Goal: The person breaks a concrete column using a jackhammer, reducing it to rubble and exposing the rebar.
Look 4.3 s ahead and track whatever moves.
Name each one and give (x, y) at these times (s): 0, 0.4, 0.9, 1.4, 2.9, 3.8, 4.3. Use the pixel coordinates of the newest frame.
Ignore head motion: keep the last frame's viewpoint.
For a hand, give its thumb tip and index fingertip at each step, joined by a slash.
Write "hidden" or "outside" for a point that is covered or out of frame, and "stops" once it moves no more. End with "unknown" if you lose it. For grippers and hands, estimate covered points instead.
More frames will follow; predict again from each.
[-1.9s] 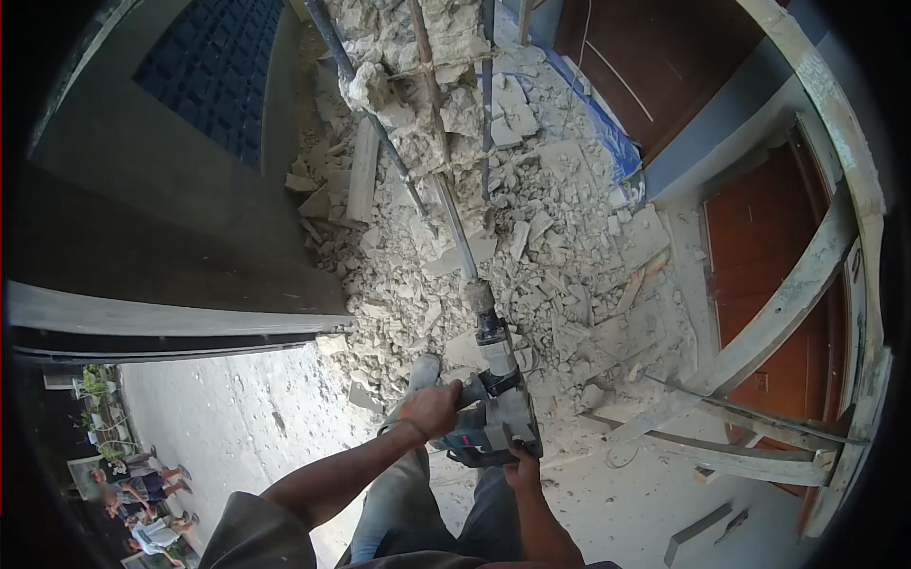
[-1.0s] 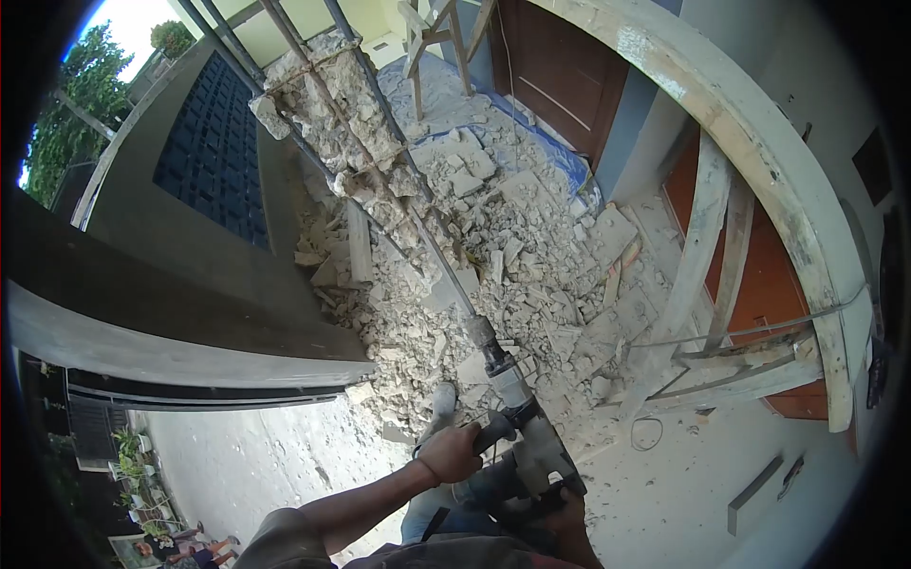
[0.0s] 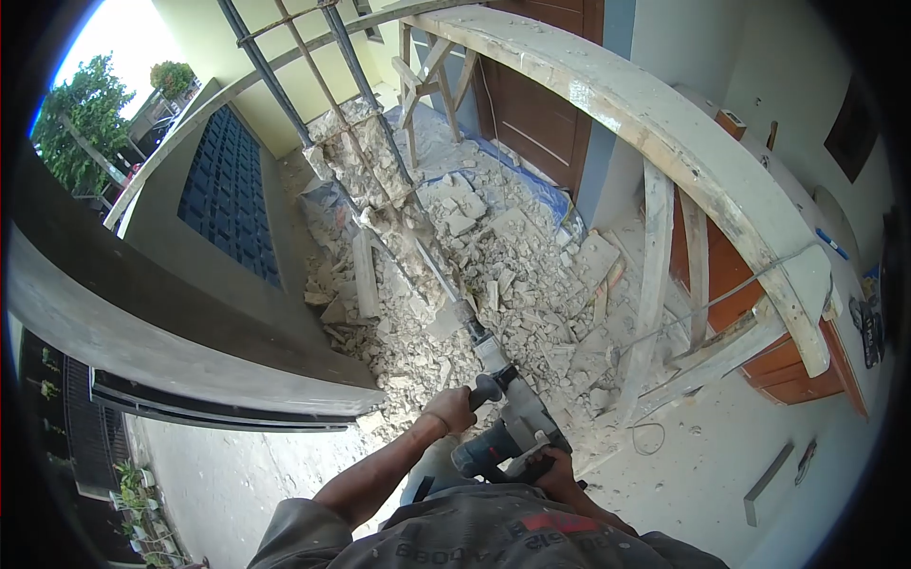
grey and teal electric jackhammer: (510, 387) (512, 380) (523, 385) (525, 378) (522, 390) (498, 359) (518, 391)
left hand: (470, 415)/(466, 404) (470, 409)/(465, 395) (482, 417)/(475, 401) (487, 415)/(481, 399) (487, 420)/(480, 406) (457, 379)/(449, 369) (479, 418)/(470, 408)
right hand: (547, 449)/(546, 452) (551, 444)/(550, 443) (567, 450)/(561, 450) (574, 444)/(570, 447) (564, 454)/(559, 454) (532, 420)/(529, 421) (551, 455)/(545, 455)

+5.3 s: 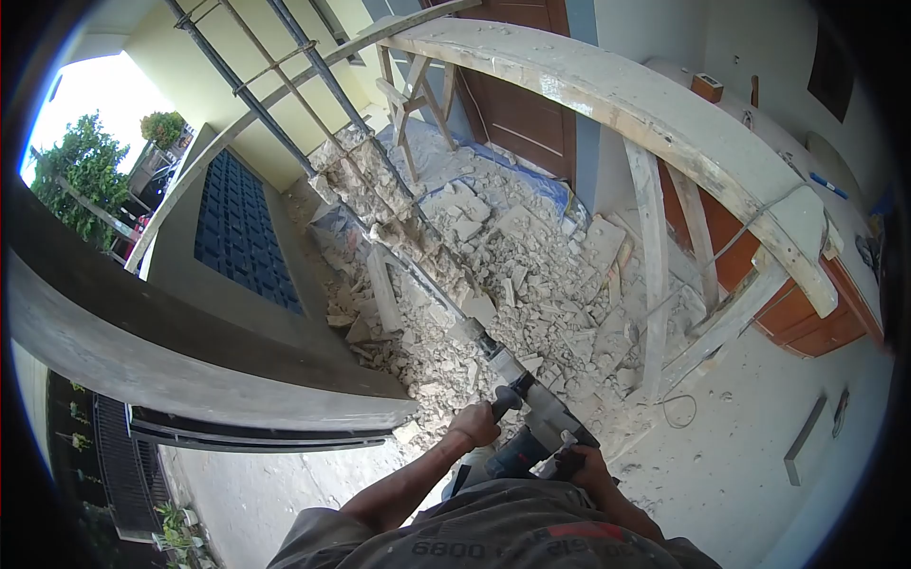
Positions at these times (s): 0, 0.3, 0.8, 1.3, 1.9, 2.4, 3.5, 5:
grey and teal electric jackhammer: (528, 390) (536, 390) (535, 374) (531, 370) (500, 348) (536, 379) (530, 354) (517, 354)
left hand: (494, 425)/(487, 417) (501, 424)/(493, 415) (502, 410)/(492, 397) (495, 405)/(487, 396) (463, 377)/(462, 375) (501, 420)/(498, 414) (493, 403)/(490, 391) (464, 398)/(464, 383)
right hand: (575, 445)/(567, 445) (581, 446)/(573, 444) (582, 427)/(579, 430) (578, 422)/(576, 425) (550, 398)/(546, 403) (589, 435)/(584, 437) (584, 416)/(582, 420) (566, 417)/(565, 417)

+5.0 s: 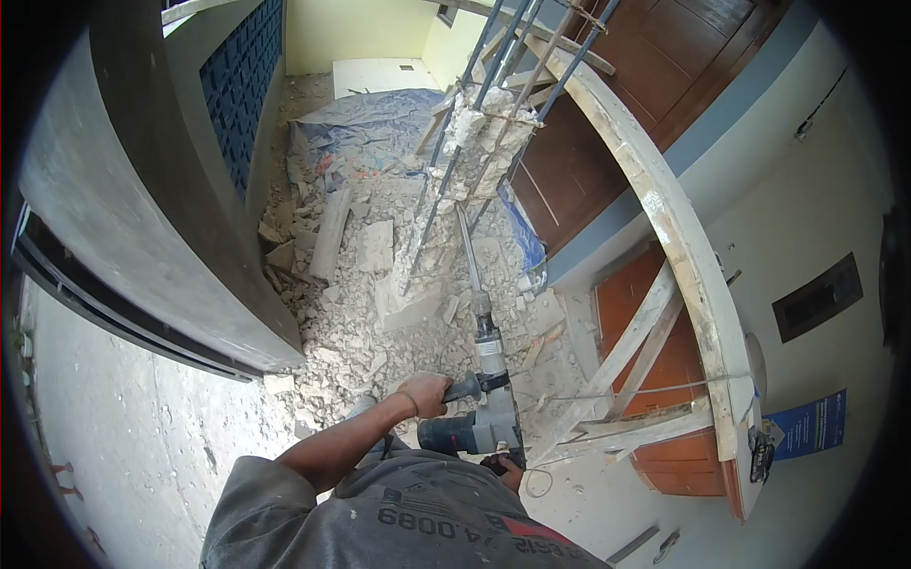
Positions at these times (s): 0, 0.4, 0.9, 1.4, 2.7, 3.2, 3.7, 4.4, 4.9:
grey and teal electric jackhammer: (495, 385) (492, 378) (486, 367) (491, 380) (519, 421) (531, 405) (530, 377) (522, 328) (507, 381)
left hand: (442, 408)/(444, 393) (437, 402)/(439, 387) (435, 387)/(436, 371) (440, 396)/(437, 383) (482, 453)/(477, 441) (489, 431)/(484, 418) (491, 405)/(485, 391) (477, 349)/(472, 334) (478, 404)/(470, 395)
right hand: (501, 456)/(499, 455) (498, 448)/(494, 449) (494, 436)/(491, 437) (498, 452)/(498, 452) (523, 505)/(520, 498) (537, 480)/(534, 479) (537, 450)/(536, 447) (527, 407)/(524, 407) (508, 458)/(504, 450)

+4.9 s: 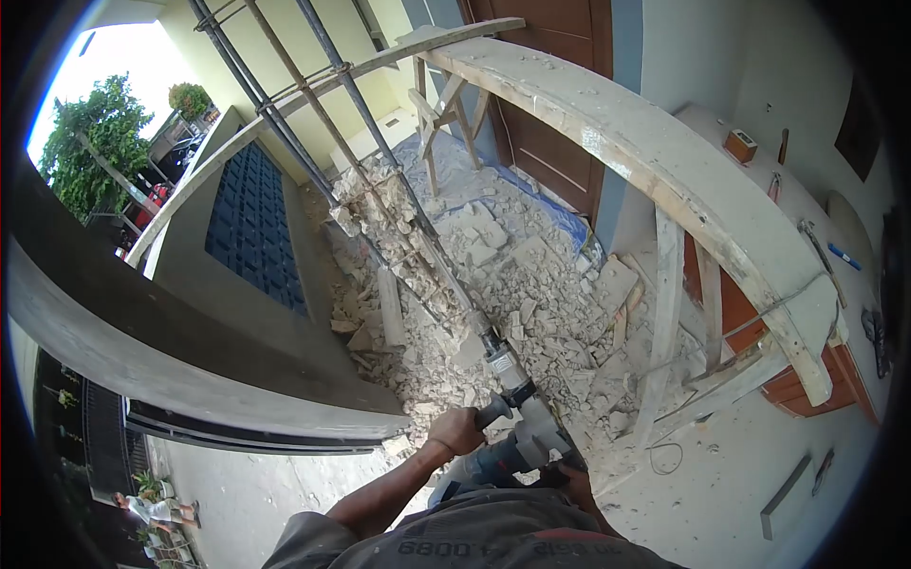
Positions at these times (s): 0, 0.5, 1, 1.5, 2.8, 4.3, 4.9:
grey and teal electric jackhammer: (522, 397) (555, 417) (539, 382) (520, 359) (497, 413) (479, 425) (450, 385)
left hand: (478, 431)/(473, 423) (508, 463)/(501, 448) (489, 427)/(486, 415) (470, 397)/(465, 383) (444, 451)/(442, 439) (423, 459)/(425, 447) (394, 411)/(393, 397)
right hand: (555, 467)/(551, 459) (592, 475)/(588, 472) (585, 444)/(581, 445) (570, 423)/(566, 426) (535, 474)/(530, 476) (510, 487)/(506, 486) (478, 449)/(477, 448)

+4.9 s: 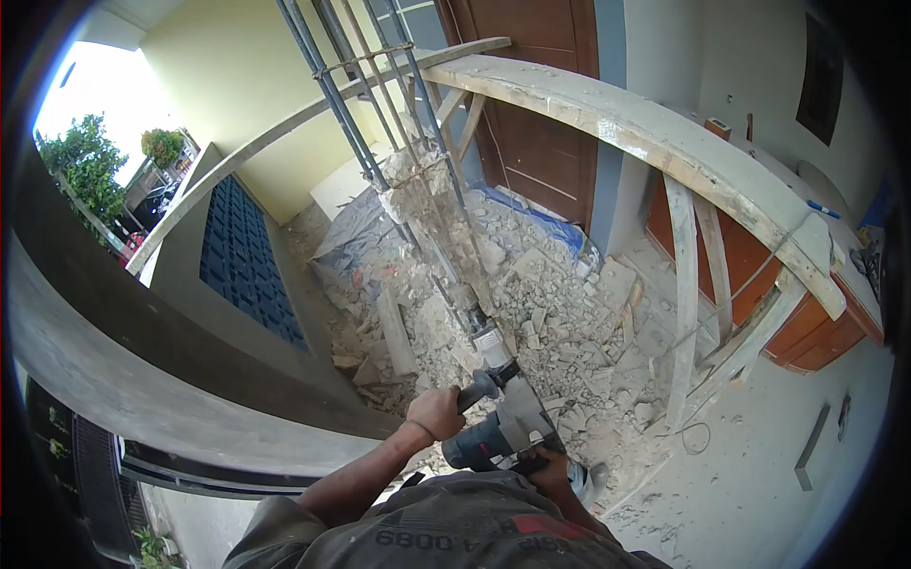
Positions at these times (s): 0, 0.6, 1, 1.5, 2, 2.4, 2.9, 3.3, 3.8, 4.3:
grey and teal electric jackhammer: (508, 381) (541, 419) (582, 442) (563, 425) (568, 413) (581, 426) (540, 392) (567, 413) (566, 419) (542, 400)
left hand: (459, 416)/(454, 402) (506, 458)/(498, 445) (551, 485)/(540, 472) (527, 466)/(518, 455) (530, 453)/(524, 442) (550, 466)/(541, 455) (501, 423)/(492, 413) (533, 448)/(526, 441) (535, 457)/(525, 444) (505, 433)/(497, 423)
right hand: (541, 448)/(539, 447) (576, 484)/(572, 485) (621, 498)/(618, 500) (602, 482)/(601, 486) (607, 472)/(604, 473) (623, 480)/(620, 480) (578, 452)/(576, 451) (609, 468)/(605, 468) (603, 475)/(598, 475) (577, 460)/(574, 460)

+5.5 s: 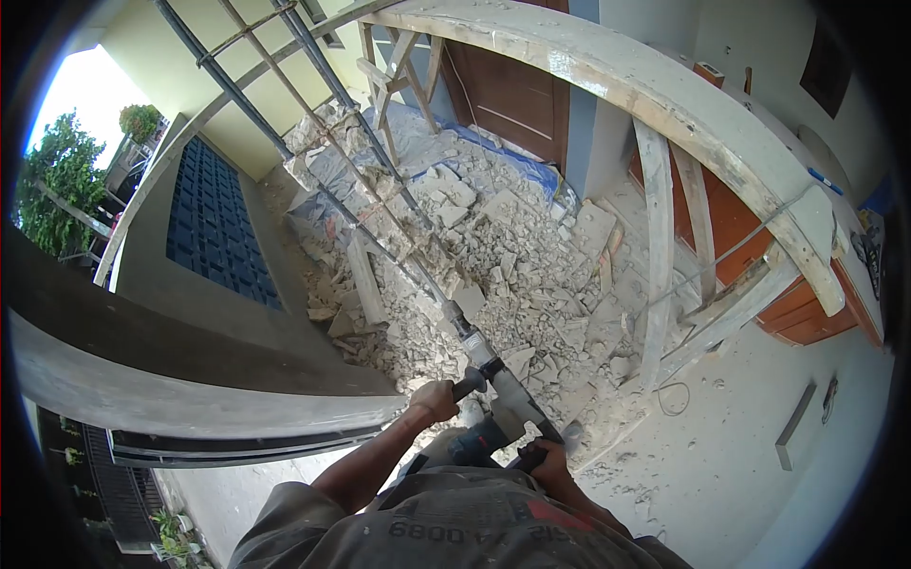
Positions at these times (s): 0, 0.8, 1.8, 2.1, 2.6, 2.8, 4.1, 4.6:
grey and teal electric jackhammer: (497, 376) (514, 397) (512, 392) (498, 388) (531, 405) (550, 396) (551, 356) (534, 346)
left hand: (454, 407)/(451, 397) (480, 429)/(475, 423) (477, 417)/(473, 410) (462, 409)/(459, 403) (498, 434)/(491, 424) (512, 423)/(506, 416) (521, 387)/(510, 379) (495, 373)/(486, 362)
right hand: (538, 440)/(537, 441) (558, 457)/(551, 449) (550, 452)/(548, 452) (536, 444)/(535, 444) (571, 463)/(568, 460) (587, 457)/(585, 455) (599, 409)/(596, 411) (576, 398)/(574, 400)

